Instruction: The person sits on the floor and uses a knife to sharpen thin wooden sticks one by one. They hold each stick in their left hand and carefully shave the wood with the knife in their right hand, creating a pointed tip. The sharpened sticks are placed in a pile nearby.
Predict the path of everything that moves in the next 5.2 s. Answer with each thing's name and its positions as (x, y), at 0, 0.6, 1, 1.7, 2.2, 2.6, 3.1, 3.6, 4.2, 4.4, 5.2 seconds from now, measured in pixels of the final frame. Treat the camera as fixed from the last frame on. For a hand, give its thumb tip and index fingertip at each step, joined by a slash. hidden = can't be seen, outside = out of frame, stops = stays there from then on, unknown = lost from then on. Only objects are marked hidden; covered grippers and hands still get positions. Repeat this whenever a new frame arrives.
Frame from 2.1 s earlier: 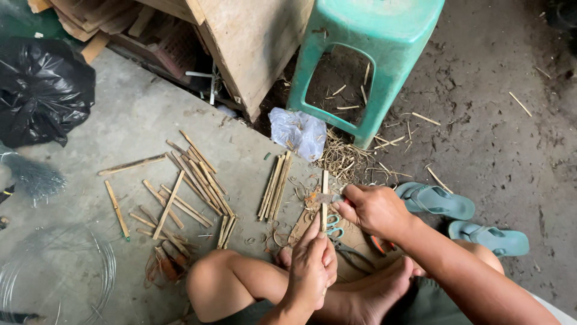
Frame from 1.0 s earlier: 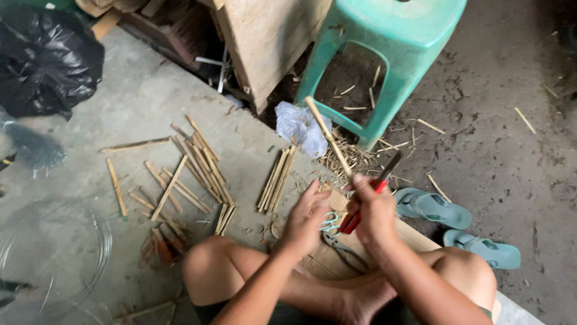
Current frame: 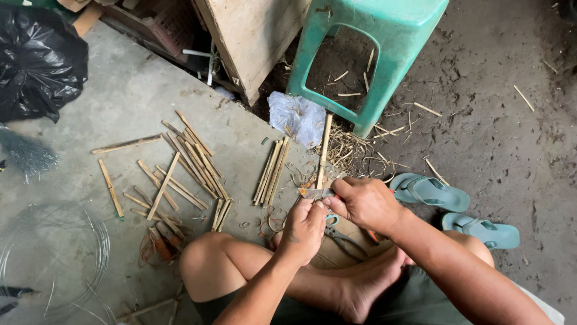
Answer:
thin flat bamboo stick: (324, 161) (321, 175) (319, 181) (318, 182) (319, 187) (317, 187) (310, 187) (319, 201) (305, 188) (312, 186) (323, 207)
red-handled utility knife: (335, 193) (339, 182) (340, 179) (338, 186) (336, 189) (338, 195) (328, 205) (350, 176) (355, 183) (326, 209) (350, 172)
left hand: (322, 204)/(329, 210) (321, 210)/(331, 195) (321, 214)/(328, 199) (317, 209)/(322, 190) (320, 221)/(326, 205) (304, 218)/(315, 210) (304, 226)/(311, 215) (311, 237)/(322, 223) (300, 215)/(307, 199) (304, 214)/(314, 197) (315, 243)/(327, 218)
right hand: (327, 203)/(341, 196) (329, 189)/(345, 185) (330, 185)/(345, 182) (328, 193)/(343, 188) (328, 197)/(344, 190) (323, 202)/(343, 195) (316, 213)/(336, 201) (340, 185)/(357, 181) (345, 183)/(353, 184) (323, 214)/(334, 209) (348, 173)/(359, 175)

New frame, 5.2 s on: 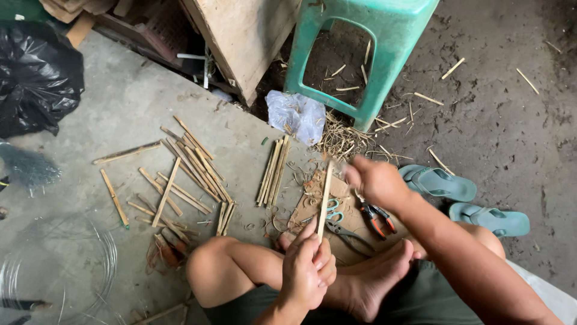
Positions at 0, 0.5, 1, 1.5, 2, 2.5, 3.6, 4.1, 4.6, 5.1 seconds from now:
thin flat bamboo stick: (324, 206) (316, 180) (321, 189) (328, 205) (316, 183) (322, 195) (322, 202) (327, 185) (318, 231) (319, 239)
red-handled utility knife: (350, 169) (333, 208) (336, 209) (358, 164) (332, 209) (348, 171) (347, 173) (372, 153) (359, 176) (349, 186)
left hand: (317, 242)/(329, 216) (311, 212)/(318, 184) (314, 219)/(323, 222) (320, 239)/(331, 210) (310, 212)/(323, 212) (315, 229)/(324, 200) (313, 233)/(324, 204) (319, 230)/(324, 205) (323, 222)/(327, 195) (323, 230)/(325, 206)
right hand: (348, 170)/(359, 171) (330, 216)/(342, 208) (332, 217)/(344, 208) (353, 165)/(366, 166) (331, 217)/(341, 206) (339, 178)/(352, 176) (339, 180)/(353, 181) (368, 145)/(358, 156) (343, 183)/(343, 176) (342, 188)/(359, 184)

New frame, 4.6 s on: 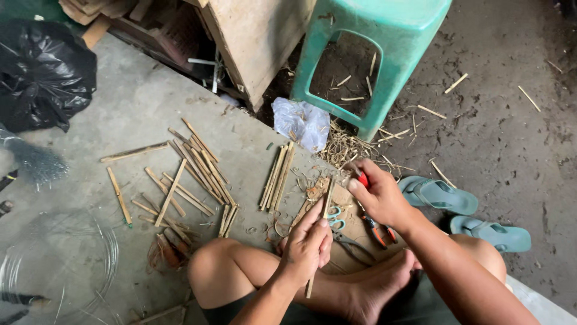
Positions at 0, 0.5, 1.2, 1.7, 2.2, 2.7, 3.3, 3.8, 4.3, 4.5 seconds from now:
thin flat bamboo stick: (320, 233) (320, 241) (319, 241) (319, 231) (336, 227) (323, 235) (317, 235) (316, 232) (317, 242) (324, 245)
red-handled utility knife: (362, 180) (352, 190) (355, 195) (357, 196) (365, 191) (383, 170) (356, 192) (364, 184) (353, 194) (383, 159)
left hand: (325, 224)/(329, 197) (324, 232)/(328, 209) (325, 232)/(321, 204) (325, 230)/(319, 199) (334, 238)/(331, 213) (327, 227)/(332, 203) (326, 221)/(326, 193) (324, 224)/(324, 196) (323, 226)/(326, 201) (324, 237)/(328, 210)
right hand: (346, 187)/(347, 180) (345, 191)/(362, 187) (345, 203)/(362, 198) (349, 200)/(363, 197) (352, 194)/(351, 198) (359, 177)/(363, 183) (343, 200)/(359, 194) (359, 189)/(369, 185) (345, 198)/(360, 194) (371, 164)/(383, 169)

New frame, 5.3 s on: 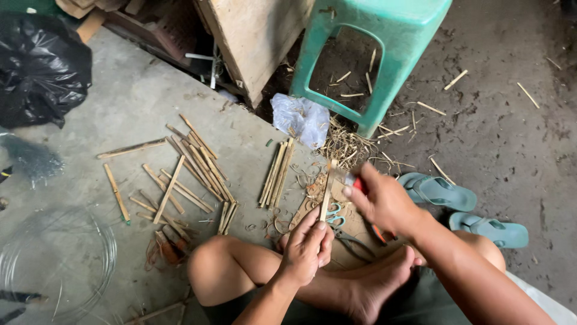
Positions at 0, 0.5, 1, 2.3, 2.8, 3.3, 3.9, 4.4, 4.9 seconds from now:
thin flat bamboo stick: (324, 209) (327, 205) (325, 211) (323, 220) (318, 208) (326, 216) (339, 211) (334, 205) (322, 182)
red-handled utility knife: (357, 183) (347, 207) (352, 186) (352, 185) (358, 186) (351, 190) (370, 174) (371, 154) (338, 215)
left hand: (321, 226)/(329, 206) (324, 226)/(333, 215) (323, 231)/(329, 208) (319, 237)/(326, 213) (313, 230)/(325, 211) (324, 237)/(331, 213) (330, 234)/(343, 227) (327, 238)/(336, 235) (318, 230)/(320, 221)
right hand: (345, 190)/(354, 185) (339, 217)/(350, 208) (348, 190)/(361, 186) (341, 193)/(356, 189) (350, 191)/(360, 191) (344, 193)/(356, 192) (350, 178)/(351, 184) (356, 159)/(363, 159) (330, 225)/(345, 218)

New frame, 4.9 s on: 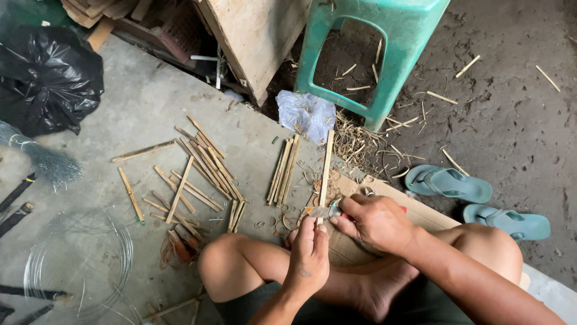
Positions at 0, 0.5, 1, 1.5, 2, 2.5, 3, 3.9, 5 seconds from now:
thin flat bamboo stick: (325, 179) (336, 191) (343, 198) (329, 219) (311, 156) (323, 168) (320, 168) (325, 185) (334, 196)
red-handled utility knife: (342, 211) (366, 172) (382, 154) (389, 203) (345, 210) (333, 212) (336, 213) (343, 196) (359, 181)
left hand: (323, 227)/(325, 218) (329, 244)/(332, 227) (331, 250)/(336, 233) (289, 219)/(295, 210) (320, 197)/(326, 187) (320, 217)/(324, 194) (319, 223)/(315, 199) (324, 236)/(326, 214) (329, 249)/(326, 221)
right hand: (334, 222)/(349, 214) (357, 181)/(370, 178) (377, 152)/(387, 156) (369, 211)/(368, 216) (328, 208)/(331, 205) (334, 220)/(335, 210) (331, 222)/(337, 210) (338, 207)/(349, 199) (350, 193)/(359, 188)

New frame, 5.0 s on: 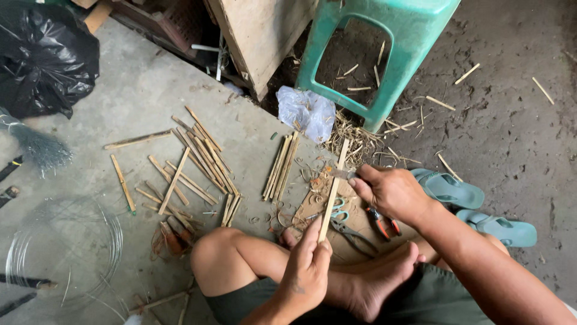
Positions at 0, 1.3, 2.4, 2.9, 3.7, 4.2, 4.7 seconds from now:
thin flat bamboo stick: (334, 190) (331, 186) (330, 192) (332, 198) (342, 203) (347, 210) (414, 185)
red-handled utility knife: (359, 177) (342, 206) (351, 191) (363, 175) (393, 159) (370, 183) (463, 180)
left hand: (327, 243)/(325, 216) (326, 237)/(330, 215) (323, 241)/(329, 223) (324, 247)/(329, 225) (319, 245)/(337, 236) (340, 232)/(347, 226) (341, 251)/(333, 259)
right hand: (350, 188)/(359, 184) (344, 199)/(353, 191) (345, 201)/(353, 193) (347, 196)/(359, 191) (391, 146)/(383, 158) (352, 185)/(358, 187) (453, 154)/(456, 164)

